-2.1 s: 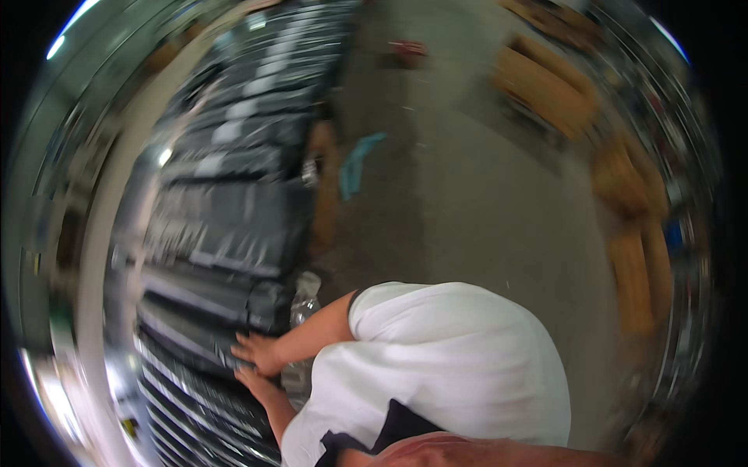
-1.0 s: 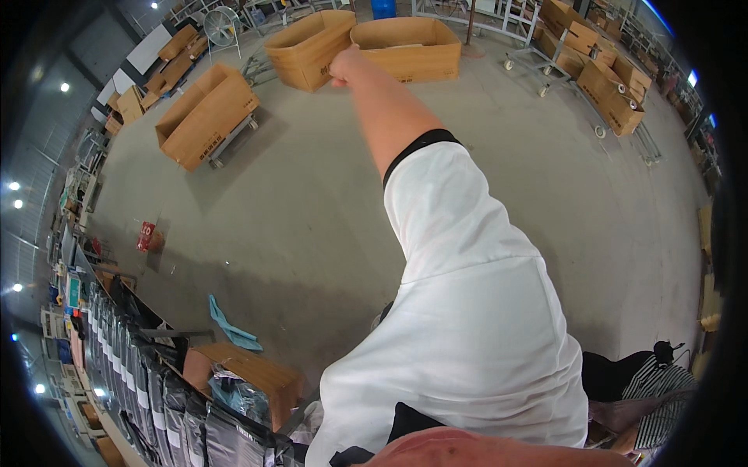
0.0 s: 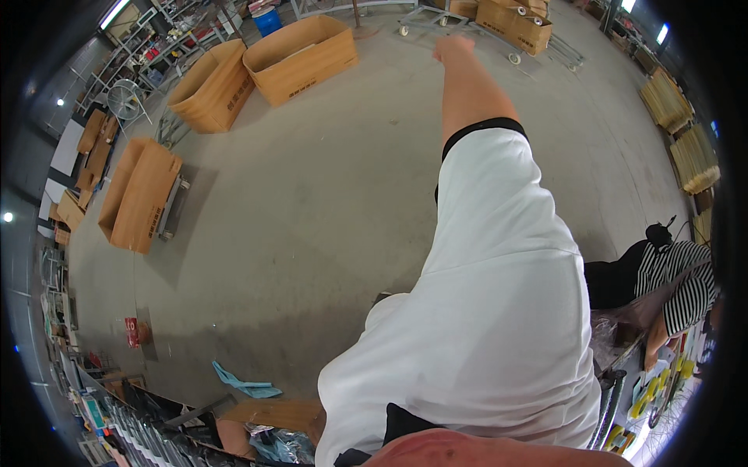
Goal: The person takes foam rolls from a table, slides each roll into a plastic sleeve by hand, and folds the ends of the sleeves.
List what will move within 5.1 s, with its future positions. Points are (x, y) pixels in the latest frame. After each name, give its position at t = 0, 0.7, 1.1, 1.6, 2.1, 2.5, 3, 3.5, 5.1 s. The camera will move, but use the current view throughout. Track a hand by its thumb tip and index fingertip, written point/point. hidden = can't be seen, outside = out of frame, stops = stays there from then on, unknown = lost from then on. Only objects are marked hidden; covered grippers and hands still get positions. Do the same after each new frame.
film-wrapped black foam roll: outside outside outside outside outside outside outside (264, 445) (272, 461)
left hand: (277, 382)/(271, 391) outside outside outside outside outside outside outside outside
right hand: (440, 53)/(441, 54) (334, 433)/(324, 440) (437, 462)/outside (424, 458)/outside outside outside (258, 434)/(275, 432) (240, 381)/(247, 388) (247, 411)/(255, 416)

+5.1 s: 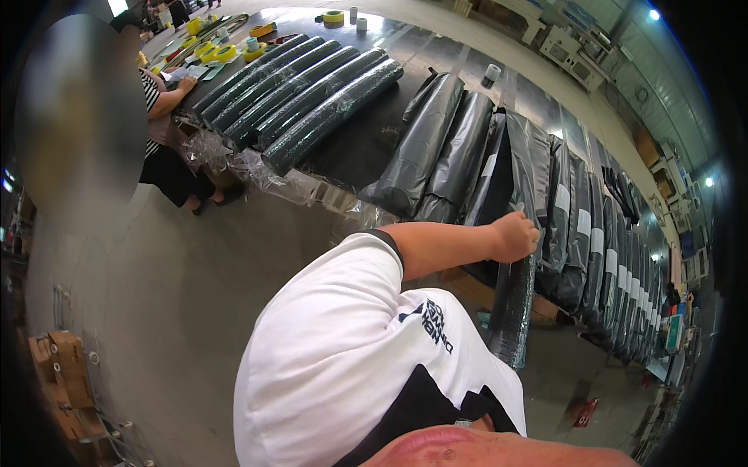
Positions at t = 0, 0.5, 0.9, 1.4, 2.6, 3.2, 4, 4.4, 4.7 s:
film-wrapped black foam roll: (514, 292) (495, 300) (487, 283) (425, 192) (361, 155) (367, 143) (360, 146) (366, 131) (373, 140)
gray plastic sleeve: (520, 181) (523, 192) (515, 182) (433, 97) (388, 110) (379, 100) (372, 111) (365, 108) (371, 120)
left hand: (520, 251)/(522, 247) (502, 252)/(510, 246) (500, 220)/(495, 227) (414, 81)/(431, 101) (365, 126)/(367, 128) (364, 98)/(372, 94) (359, 127)/(365, 147) (357, 147)/(361, 153) (344, 185)/(349, 184)
right hand: (488, 371)/(493, 351) (468, 375)/(484, 354) (463, 370)/(478, 341) (414, 202)/(442, 185) (352, 165)/(352, 174) (350, 162)/(359, 173) (319, 172)/(336, 191) (311, 181)/(332, 189) (314, 220)/(352, 211)

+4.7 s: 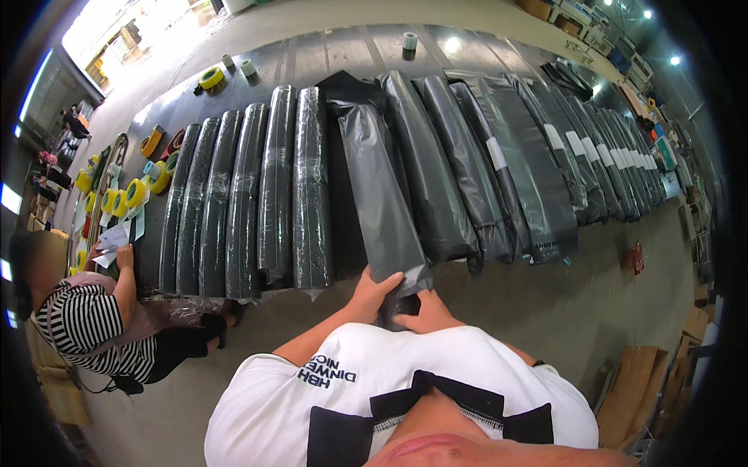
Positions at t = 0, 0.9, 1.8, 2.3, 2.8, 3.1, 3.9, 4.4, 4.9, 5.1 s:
film-wrapped black foam roll: (383, 204) (376, 195) (372, 186) (393, 233) (383, 225) (389, 228) (385, 206) (382, 201) (377, 202) (374, 196)
gray plastic sleeve: (380, 193) (376, 193) (373, 183) (391, 221) (380, 218) (386, 221) (384, 200) (382, 201) (377, 202) (374, 196)
left hand: (400, 274)/(390, 263) (382, 310)/(381, 314) (373, 298)/(372, 273) (350, 158)/(367, 155) (357, 97)/(360, 102) (372, 86)/(375, 88) (420, 287)/(432, 260) (386, 319)/(372, 308) (367, 317)/(359, 312) (360, 309)/(351, 305)
right hand: (395, 323)/(411, 284) (381, 292)/(379, 291) (384, 268)/(382, 265) (420, 347)/(451, 331) (414, 360)/(450, 341) (413, 361)/(451, 344) (419, 311)/(426, 305) (402, 311)/(405, 303) (382, 305)/(382, 298) (382, 298)/(383, 292)

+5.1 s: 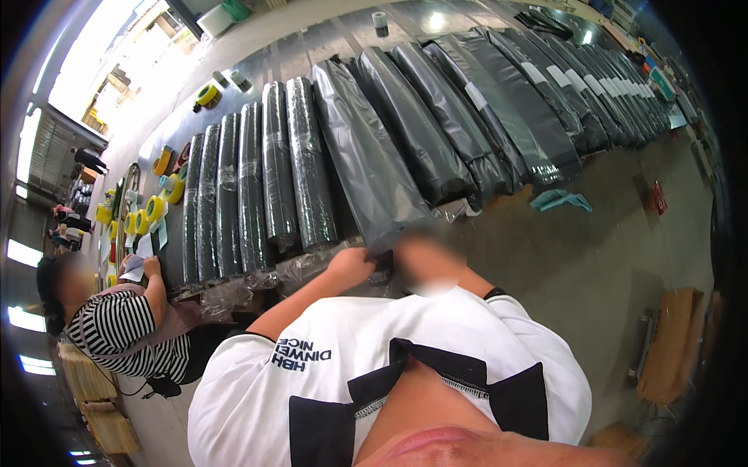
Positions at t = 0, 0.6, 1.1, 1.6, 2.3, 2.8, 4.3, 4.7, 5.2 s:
film-wrapped black foam roll: (368, 158) (370, 167) (376, 183) (378, 195) (382, 205) (382, 209) (357, 153) (359, 148) (358, 142)
gray plastic sleeve: (368, 158) (372, 173) (378, 194) (382, 210) (387, 219) (386, 220) (357, 153) (359, 148) (358, 142)
left hand: (371, 264)/(364, 264) (357, 225)/(366, 229) (357, 242)/(362, 248) (375, 280)/(378, 282) (383, 306)/(381, 307) (354, 300)/(355, 288) (341, 208)/(340, 211) (342, 194)/(339, 195) (353, 193)/(348, 176)
right hand: (394, 254)/(394, 248) (415, 244)/(425, 229) (432, 257)/(434, 240) (453, 268)/(434, 251) (382, 300)/(376, 291) (453, 328)/(453, 326) (408, 177)/(405, 170) (404, 175)/(400, 169) (401, 174)/(401, 174)

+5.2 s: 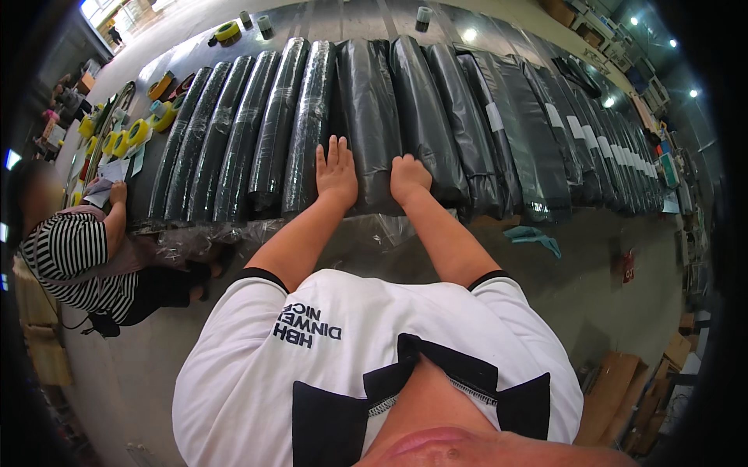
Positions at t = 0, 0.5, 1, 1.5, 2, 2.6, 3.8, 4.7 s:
film-wrapped black foam roll: (369, 123) (369, 118) (374, 115) (373, 107) (393, 128) stops
film-wrapped black foam roll: (310, 126) (310, 126) (319, 126) (325, 126) (336, 97) (560, 183) (552, 226) (565, 269)
gray plastic sleeve: (369, 123) (369, 118) (374, 115) (373, 107) (393, 128) stops
gray plastic sleeve: (532, 138) (532, 138) (532, 138) (532, 138) hidden hidden (515, 121) (541, 135)
left hand: (347, 171)/(347, 152) (347, 163)/(349, 128) (344, 136)/(318, 108) (345, 134)/(309, 113) (351, 113)/(340, 92) (538, 235)/(545, 197) (523, 189)/(519, 187) (545, 182)/(545, 180)
right hand: (400, 168)/(400, 168) (372, 186)/(408, 153) (386, 182)/(415, 153) (383, 194)/(406, 153) (394, 174)/(411, 140) (579, 228)/(547, 209) (558, 309)/(556, 292) (581, 325)/(562, 311)

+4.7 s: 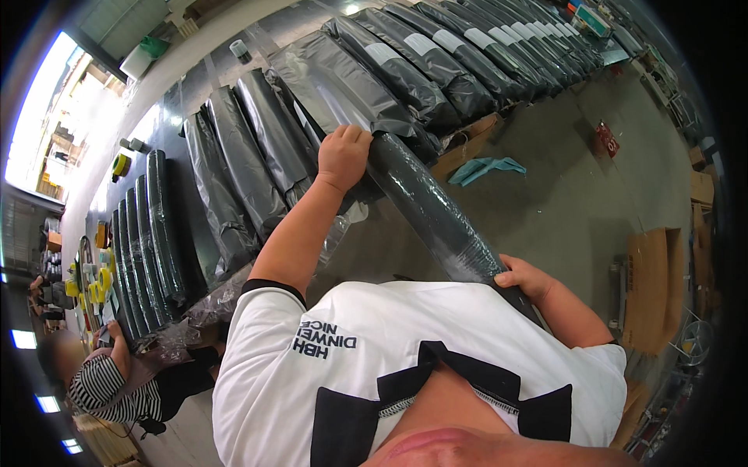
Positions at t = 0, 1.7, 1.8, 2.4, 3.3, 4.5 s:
film-wrapped black foam roll: (442, 222) (326, 245) (321, 247) (206, 251) (199, 242) (185, 217)
gray plastic sleeve: (333, 99) (258, 172) (253, 178) (179, 185) (194, 234) (189, 215)
left hand: (368, 141)/(367, 139) (289, 213)/(299, 207) (287, 218)/(297, 210) (188, 236)/(202, 232) (217, 296)/(233, 286) (217, 286)/(224, 286)
right hand: (497, 281)/(476, 266) (343, 269)/(344, 235) (334, 268)/(338, 232) (191, 263)/(208, 249) (244, 320)/(254, 290) (216, 284)/(224, 250)

